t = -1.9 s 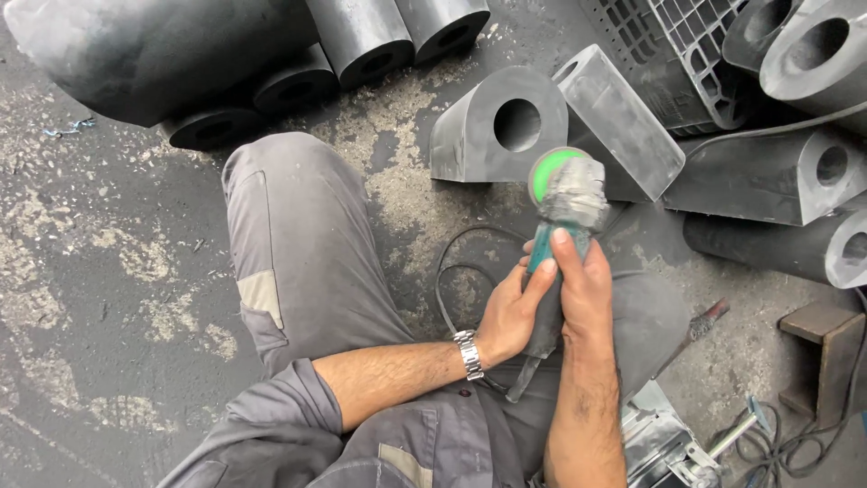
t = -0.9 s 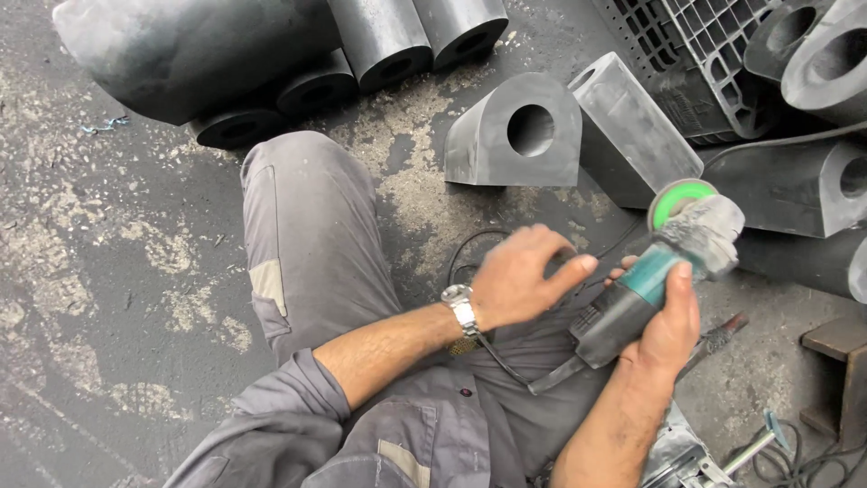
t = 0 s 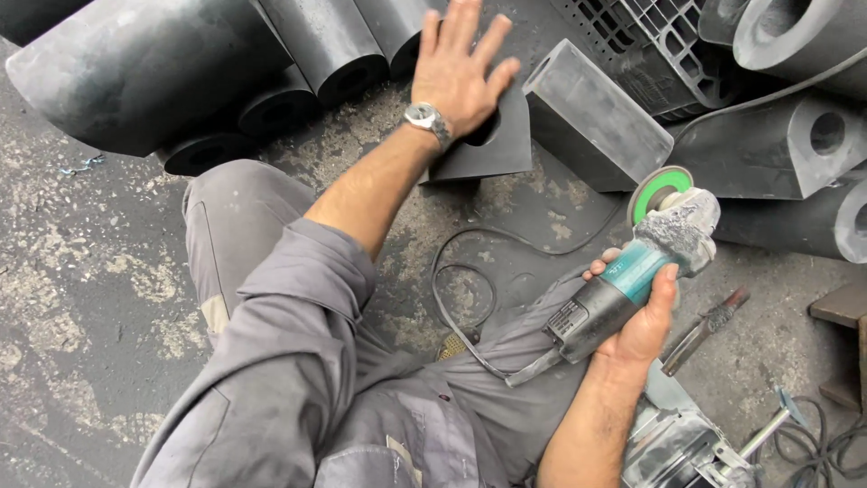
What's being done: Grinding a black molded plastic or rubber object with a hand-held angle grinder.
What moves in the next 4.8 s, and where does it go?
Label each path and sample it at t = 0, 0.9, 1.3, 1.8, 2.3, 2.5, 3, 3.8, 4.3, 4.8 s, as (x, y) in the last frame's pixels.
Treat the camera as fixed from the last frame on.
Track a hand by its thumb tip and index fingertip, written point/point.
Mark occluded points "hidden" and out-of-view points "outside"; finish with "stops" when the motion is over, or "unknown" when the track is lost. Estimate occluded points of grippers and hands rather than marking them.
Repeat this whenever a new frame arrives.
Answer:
teal angle grinder with green disc: (639, 268) (501, 188) (501, 200) (486, 177) (582, 194) (626, 230) (631, 234) (633, 234) (630, 228) (634, 224)
left hand: (517, 66)/(503, 17) (484, 223)/(472, 229) (481, 239)/(470, 237) (473, 208)/(473, 218) (514, 186)/(493, 185) (497, 95)/(471, 39) (534, 171)/(535, 119) (515, 206)/(520, 145) (451, 146)/(419, 93) (520, 210)/(498, 148)
right hand: (681, 274)/(634, 250) (508, 167)/(495, 170) (505, 185)/(495, 187) (487, 146)/(481, 155) (600, 173)/(579, 175) (655, 219)/(627, 211) (666, 227)/(626, 214) (669, 226)/(632, 213) (664, 219)/(626, 207) (670, 214)/(630, 205)

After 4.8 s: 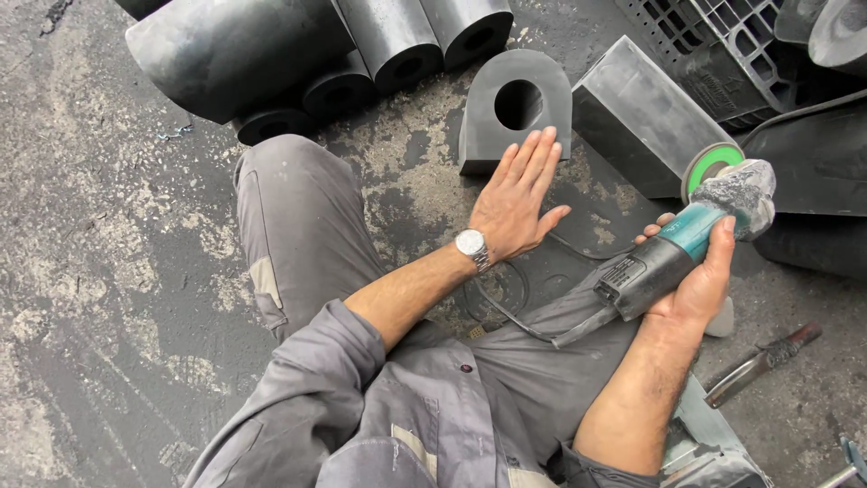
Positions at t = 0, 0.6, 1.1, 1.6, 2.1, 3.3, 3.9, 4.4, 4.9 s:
teal angle grinder with green disc: (692, 233) (686, 228) (692, 231) (651, 214) (642, 211) (670, 261) (665, 281) (609, 275) (573, 257)
black D-shaped block with bore: (515, 111) (515, 111) (465, 111) (365, 138) (381, 141) (441, 112) (550, 144) (539, 128) (507, 128)
left hand: (567, 207)/(550, 141) (525, 168)/(511, 110) (474, 111)/(448, 116) (299, 128)/(276, 140) (290, 135)/(297, 162) (453, 145)/(468, 104) (519, 187)/(533, 168) (518, 174)/(531, 154) (552, 268)/(547, 280)
right hand: (736, 224)/(690, 213) (730, 216)/(686, 205) (738, 222)/(689, 209) (693, 203)/(646, 193) (682, 195)/(641, 188) (707, 254)/(658, 240) (689, 278)/(659, 251) (610, 260)/(603, 254) (565, 245)/(566, 241)

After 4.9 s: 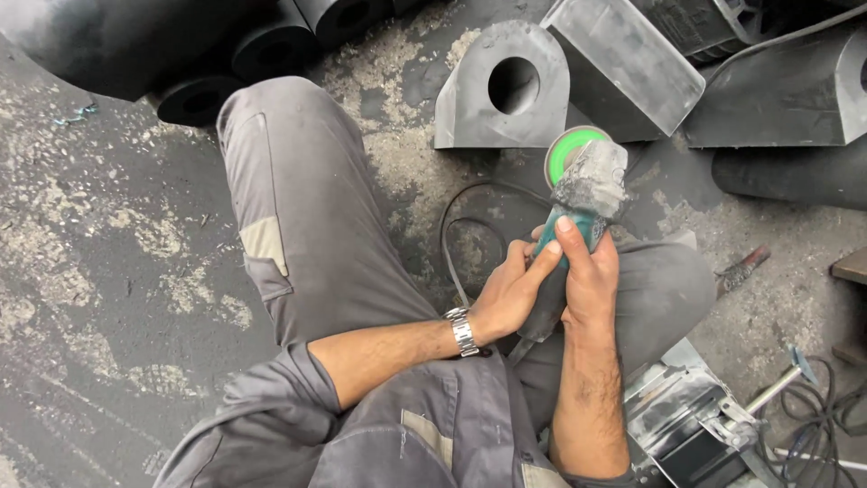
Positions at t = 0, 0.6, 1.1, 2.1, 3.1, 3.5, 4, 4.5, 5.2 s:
teal angle grinder with green disc: (570, 233) (561, 226) (562, 220) (537, 223) (528, 224) (530, 226) (512, 226) (514, 212) (569, 238)
left hand: (551, 247)/(539, 256) (542, 245)/(538, 248) (538, 242)/(538, 254) (512, 250)/(523, 248) (506, 255)/(515, 257) (505, 256)/(517, 256) (490, 256)/(507, 263) (494, 246)/(510, 245) (551, 258)/(550, 262)
right hand: (565, 223)/(562, 217) (550, 216)/(552, 211) (545, 211)/(550, 209) (513, 219)/(520, 217) (504, 227)/(518, 218) (504, 229)/(517, 216) (487, 229)/(503, 212) (494, 217)/(507, 203) (575, 227)/(561, 223)

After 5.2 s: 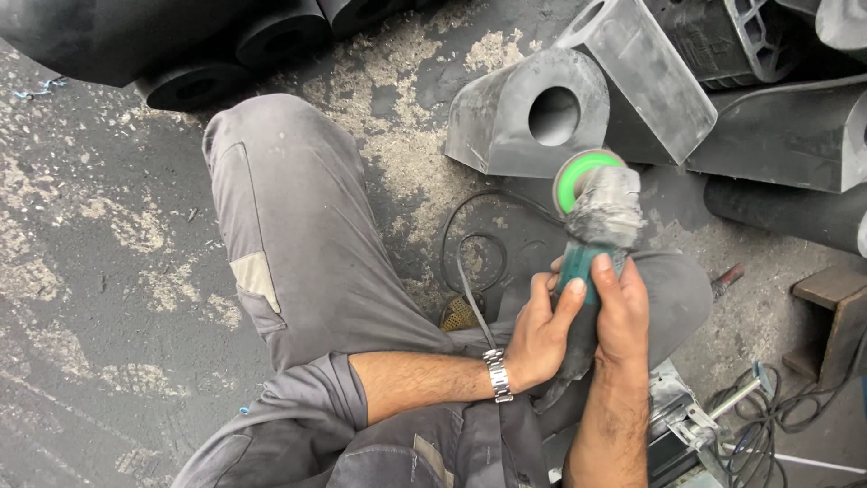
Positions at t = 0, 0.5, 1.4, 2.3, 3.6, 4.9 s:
teal angle grinder with green disc: (591, 266) (551, 229) (556, 232) (577, 239) (599, 205) (602, 144)
left hand: (575, 286)/(565, 284) (534, 253)/(536, 253) (536, 261)/(537, 256) (562, 262)/(552, 259) (582, 219)/(564, 230) (585, 177)/(586, 179)
right hand: (601, 257)/(582, 249) (548, 217)/(542, 212) (551, 230)/(546, 222) (582, 232)/(568, 227) (615, 192)/(591, 190) (594, 135)/(586, 137)

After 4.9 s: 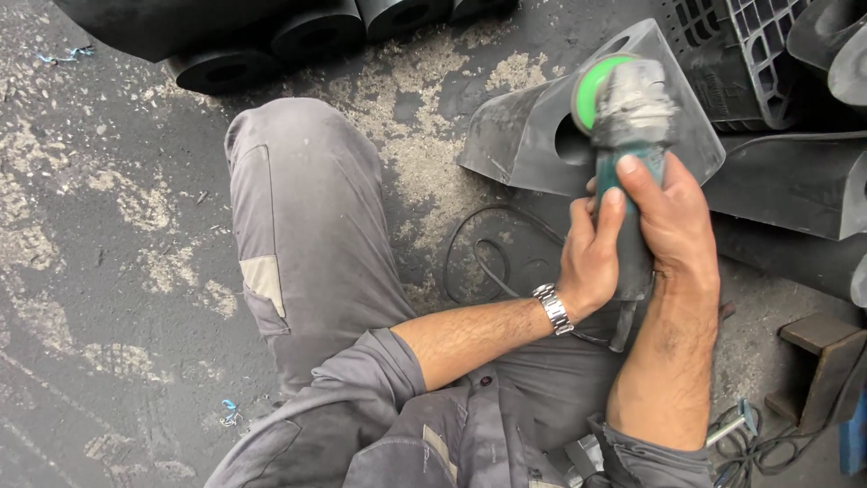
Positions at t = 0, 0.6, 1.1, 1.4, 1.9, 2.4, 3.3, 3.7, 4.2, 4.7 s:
teal angle grinder with green disc: (630, 169) (628, 170) (630, 200) (603, 193) (586, 231) (581, 234) (606, 190) (599, 175) (638, 170) (586, 179)
left hand: (613, 198)/(607, 202) (616, 199)/(601, 203) (620, 223)/(594, 221) (591, 221)/(584, 220) (575, 260)/(564, 252) (570, 259)/(560, 258) (596, 211)/(584, 216) (587, 202)/(579, 205) (632, 192)/(597, 185) (586, 202)/(562, 201)
right hand: (627, 160)/(615, 162) (632, 159)/(614, 163) (646, 184)/(624, 187) (600, 181)/(594, 179) (586, 222)/(577, 215) (584, 224)/(573, 221) (610, 174)/(598, 176) (592, 163)/(589, 163) (662, 151)/(632, 150) (604, 154)/(577, 161)

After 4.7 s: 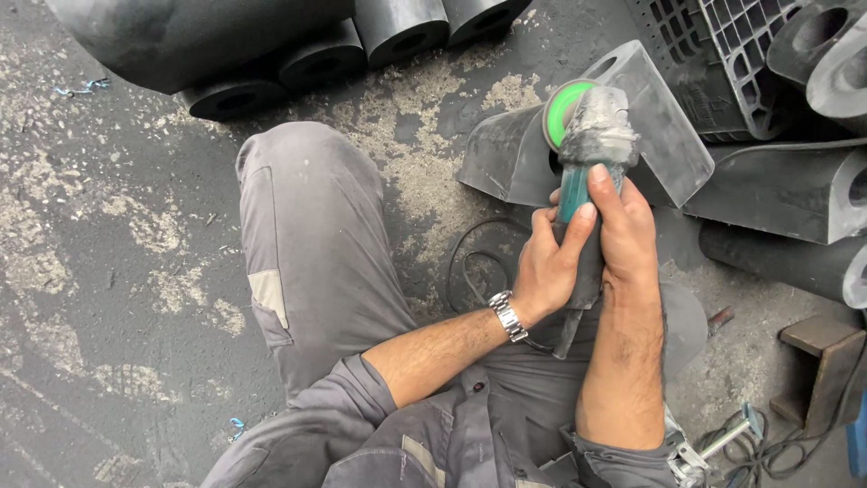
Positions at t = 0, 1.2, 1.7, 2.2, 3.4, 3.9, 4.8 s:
teal angle grinder with green disc: (587, 192) (637, 221) (615, 228) (631, 223) (628, 187) (618, 201) (592, 204)
left hand: (586, 215)/(564, 214) (628, 244)/(588, 230) (600, 240)/(580, 229) (617, 236)/(587, 225) (619, 205)/(591, 199) (604, 216)/(579, 205) (590, 233)/(566, 217)
right hand: (602, 169)/(578, 176) (662, 212)/(627, 205) (636, 208)/(612, 206) (656, 207)/(626, 202) (654, 169)/(626, 170) (629, 178)/(609, 182) (603, 183)/(584, 185)

